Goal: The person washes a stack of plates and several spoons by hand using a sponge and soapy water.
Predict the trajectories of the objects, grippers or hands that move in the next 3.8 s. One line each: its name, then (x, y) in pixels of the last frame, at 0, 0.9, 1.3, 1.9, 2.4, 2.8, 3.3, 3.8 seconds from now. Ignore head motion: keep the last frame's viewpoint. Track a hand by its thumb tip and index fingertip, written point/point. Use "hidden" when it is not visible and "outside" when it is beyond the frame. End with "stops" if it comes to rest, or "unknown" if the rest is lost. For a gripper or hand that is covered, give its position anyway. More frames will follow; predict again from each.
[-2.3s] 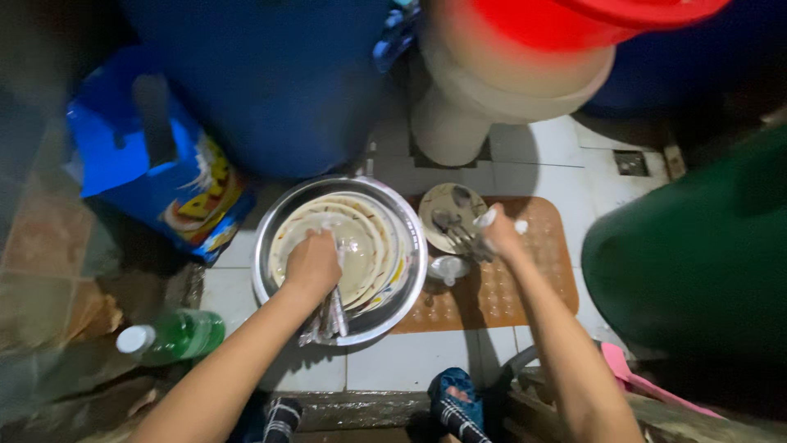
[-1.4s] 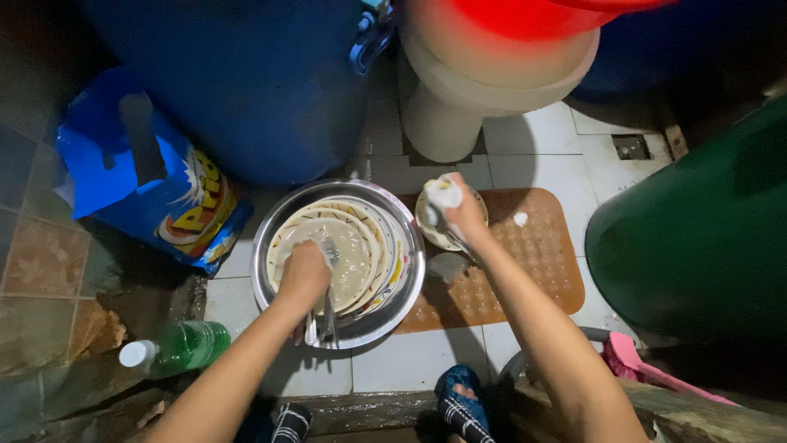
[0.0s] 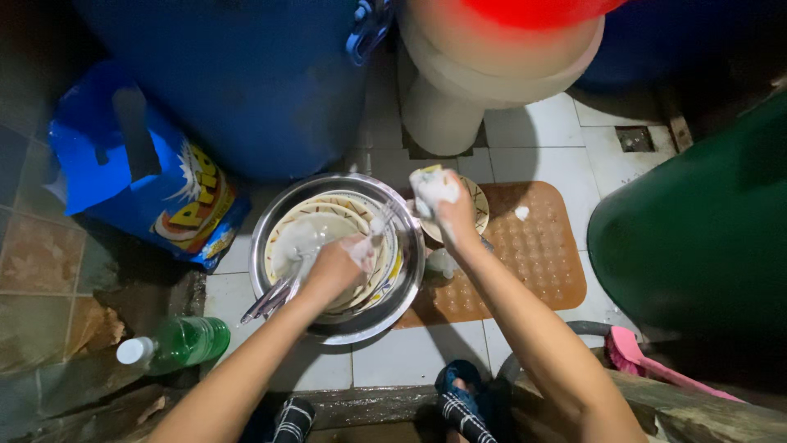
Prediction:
soapy yellow-green sponge: (430, 186) (413, 197) (394, 221) (395, 211) (394, 213) (361, 251) (367, 249) (382, 266)
metal fork: (373, 236) (384, 247) (378, 255) (375, 242) (381, 214) (338, 231) (339, 222) (329, 209)
left hand: (369, 255)/(368, 247) (381, 264)/(380, 267) (378, 264)/(379, 267) (366, 257)/(371, 249) (371, 250)/(370, 247) (327, 206)/(334, 204) (336, 207)/(340, 199) (320, 182)/(346, 190)
right hand: (424, 193)/(427, 179) (400, 199)/(399, 192) (395, 229)/(384, 206) (408, 225)/(404, 189) (379, 222)/(382, 208) (374, 272)/(357, 225) (377, 269)/(360, 216) (372, 255)/(360, 273)

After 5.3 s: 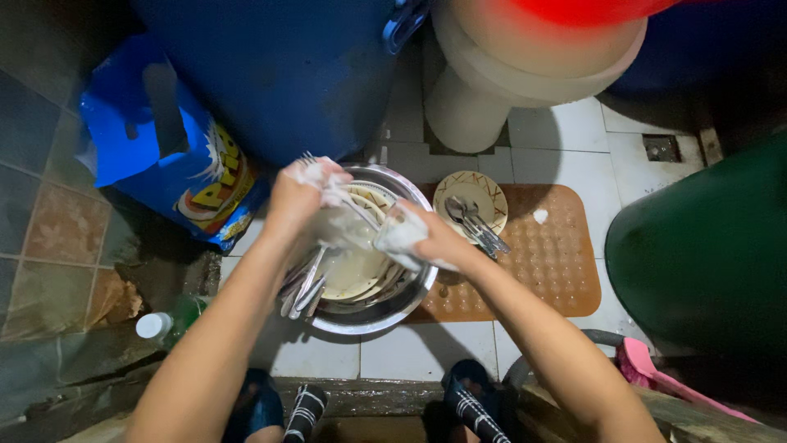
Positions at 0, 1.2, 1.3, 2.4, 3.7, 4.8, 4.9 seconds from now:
soapy yellow-green sponge: (398, 234) (402, 256) (398, 279) (415, 216) (488, 213) (445, 189) (450, 188)
metal fork: (344, 198) (345, 196) (326, 198) (402, 222) (490, 231) hidden hidden
metal fork: hidden hidden hidden hidden (325, 256) (384, 227) (386, 223)
left hand: (331, 172)/(343, 178) (342, 165)/(355, 171) (298, 146)/(315, 151) (401, 241)/(407, 250) (331, 266)/(332, 260) (379, 231)/(384, 236) (379, 227)/(385, 232)
right hand: (407, 248)/(388, 220) (399, 248)/(382, 250) (382, 275)/(365, 263) (411, 209)/(406, 211) (483, 222)/(496, 205) (441, 177)/(438, 175) (448, 179)/(445, 173)

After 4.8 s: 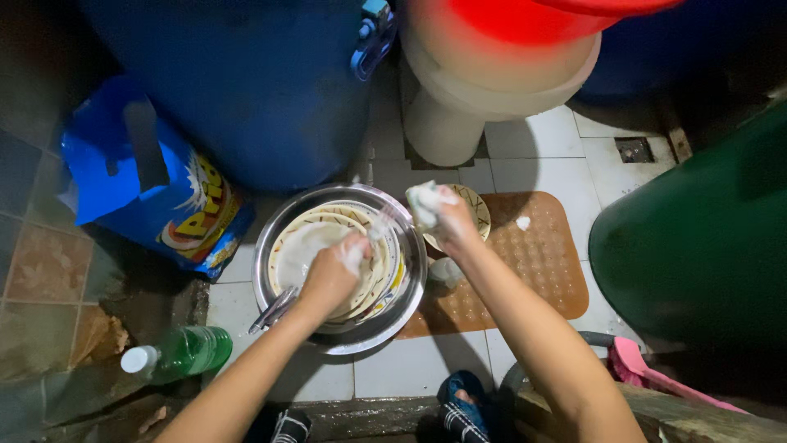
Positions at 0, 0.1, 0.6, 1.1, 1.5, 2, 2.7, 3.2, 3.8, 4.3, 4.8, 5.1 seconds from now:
soapy yellow-green sponge: (425, 203) (429, 202) (414, 222) (417, 208) (428, 201) (399, 229) (376, 251) (385, 259) (379, 269) (376, 264) (381, 246) (385, 235)
metal fork: (366, 244) (368, 240) (369, 243) (369, 269) (370, 276) (388, 223) (378, 277) (358, 238) (325, 225) (327, 226) (352, 279) (371, 261)
left hand: (361, 249)/(367, 253) (361, 244)/(367, 249) (364, 248)/(372, 256) (374, 265)/(378, 268) (377, 273)/(381, 277) (371, 253)/(368, 266) (349, 227)/(353, 231) (351, 212)/(355, 210) (309, 197)/(316, 197) (300, 207)/(304, 197) (357, 230)/(374, 253) (377, 254)/(382, 264)
right hand: (420, 193)/(418, 190) (426, 194)/(423, 188) (401, 220)/(405, 207) (404, 218)/(408, 196) (419, 210)/(425, 191) (387, 233)/(387, 217) (379, 273)/(369, 235) (385, 246)/(369, 256) (377, 262)/(360, 250) (389, 283)/(380, 229) (372, 249)/(372, 234) (396, 251)/(392, 212)

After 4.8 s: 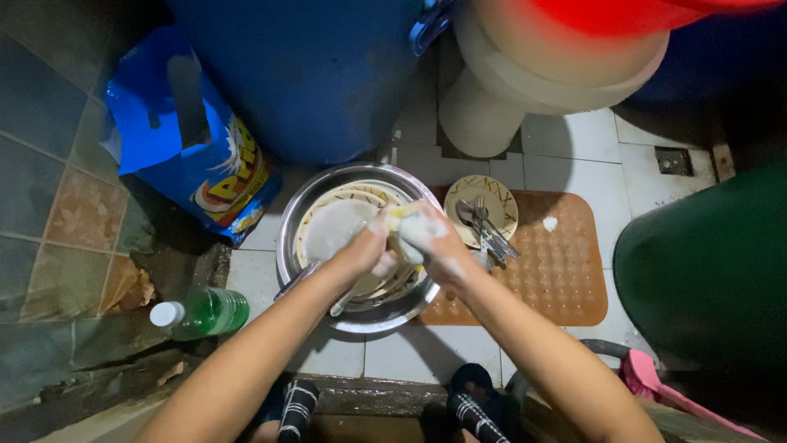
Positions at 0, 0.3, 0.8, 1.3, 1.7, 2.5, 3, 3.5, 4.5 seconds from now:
soapy yellow-green sponge: (412, 230) (414, 220) (426, 236) (470, 191) (402, 240) (464, 205) (489, 225) (480, 185) (416, 224)
metal fork: (375, 261) (396, 244) (396, 233) (371, 255) (390, 200) (466, 214) (483, 235) hidden hidden
metal spoon: hidden hidden hidden hidden hidden hidden (332, 259) (340, 230) (383, 259)
left hand: (385, 212)/(400, 237) (403, 239)/(406, 249) (399, 236)/(401, 245) (380, 228)/(380, 229) (386, 211)/(400, 203) (352, 208)/(354, 214) (345, 251)/(342, 239) (355, 217)/(355, 222) (405, 241)/(397, 250)
right hand: (403, 232)/(403, 217) (423, 238)/(424, 197) (437, 201)/(413, 212) (460, 183)/(463, 174) (392, 243)/(388, 212) (455, 216)/(459, 186) (486, 231)/(498, 220) (481, 189)/(482, 170) (414, 236)/(411, 208)

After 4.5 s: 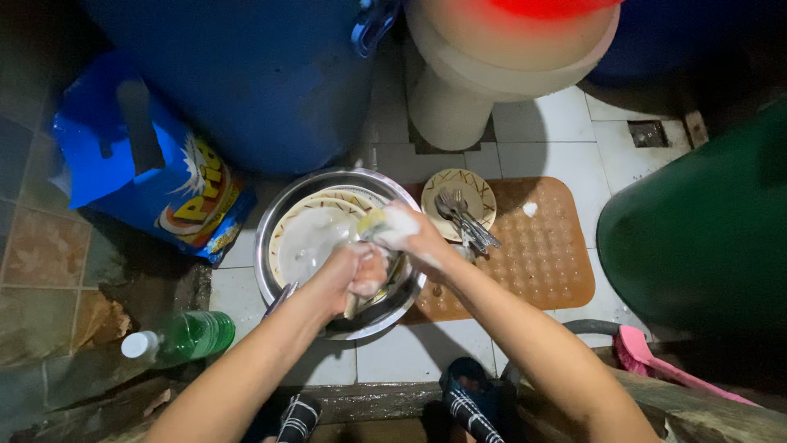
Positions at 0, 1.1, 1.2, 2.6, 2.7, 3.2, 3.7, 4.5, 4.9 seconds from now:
soapy yellow-green sponge: (386, 225) (395, 214) (396, 208) (447, 169) (456, 174) (389, 220) (363, 242) (377, 236) (373, 242)
metal spoon: (358, 265) (379, 245) (382, 243) (388, 234) (380, 231) (391, 252) (349, 232) (329, 209) (324, 205)
left hand: (378, 243)/(371, 254) (377, 248)/(377, 263) (379, 247)/(378, 263) (378, 247)/(381, 259) (372, 246)/(375, 256) (341, 207)/(355, 223) (336, 207)/(345, 217) (314, 190)/(316, 186) (310, 190)/(299, 175)
right hand: (385, 238)/(380, 210) (402, 227)/(395, 195) (409, 222)/(399, 192) (437, 177)/(435, 162) (442, 183)/(437, 171) (386, 236)/(376, 206) (374, 267)/(357, 225) (372, 229)/(360, 229) (372, 232)/(360, 240)

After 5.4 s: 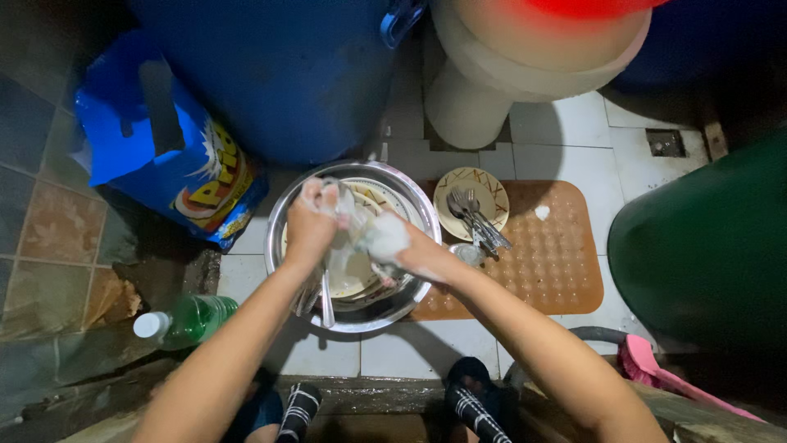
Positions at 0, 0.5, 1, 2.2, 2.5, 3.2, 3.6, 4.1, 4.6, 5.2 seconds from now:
soapy yellow-green sponge: (385, 236) (423, 214) (488, 211) (395, 207) (434, 176) (422, 196) (437, 183) (457, 186) (412, 204) (409, 206)
metal spoon: (359, 228) (411, 217) (481, 221) hidden hidden hidden hidden hidden hidden hidden
metal spoon: hidden hidden (320, 262) (379, 238) (390, 223) (398, 238) (401, 238) (399, 232) (391, 234) (390, 235)
left hand: (334, 188)/(336, 193) (336, 198)/(330, 215) (316, 243)/(310, 230) (380, 235)/(381, 240) (386, 242)/(386, 251) (398, 246)/(391, 260) (399, 248)/(393, 261) (392, 252)/(389, 256) (386, 239)/(387, 246) (388, 245)/(388, 249)
right hand: (380, 257)/(369, 226) (427, 227)/(429, 209) (485, 216)/(499, 208) (403, 230)/(393, 193) (421, 190)/(428, 167) (410, 198)/(408, 185) (430, 194)/(429, 170) (449, 191)/(448, 176) (421, 218)/(416, 184) (412, 222)/(401, 195)

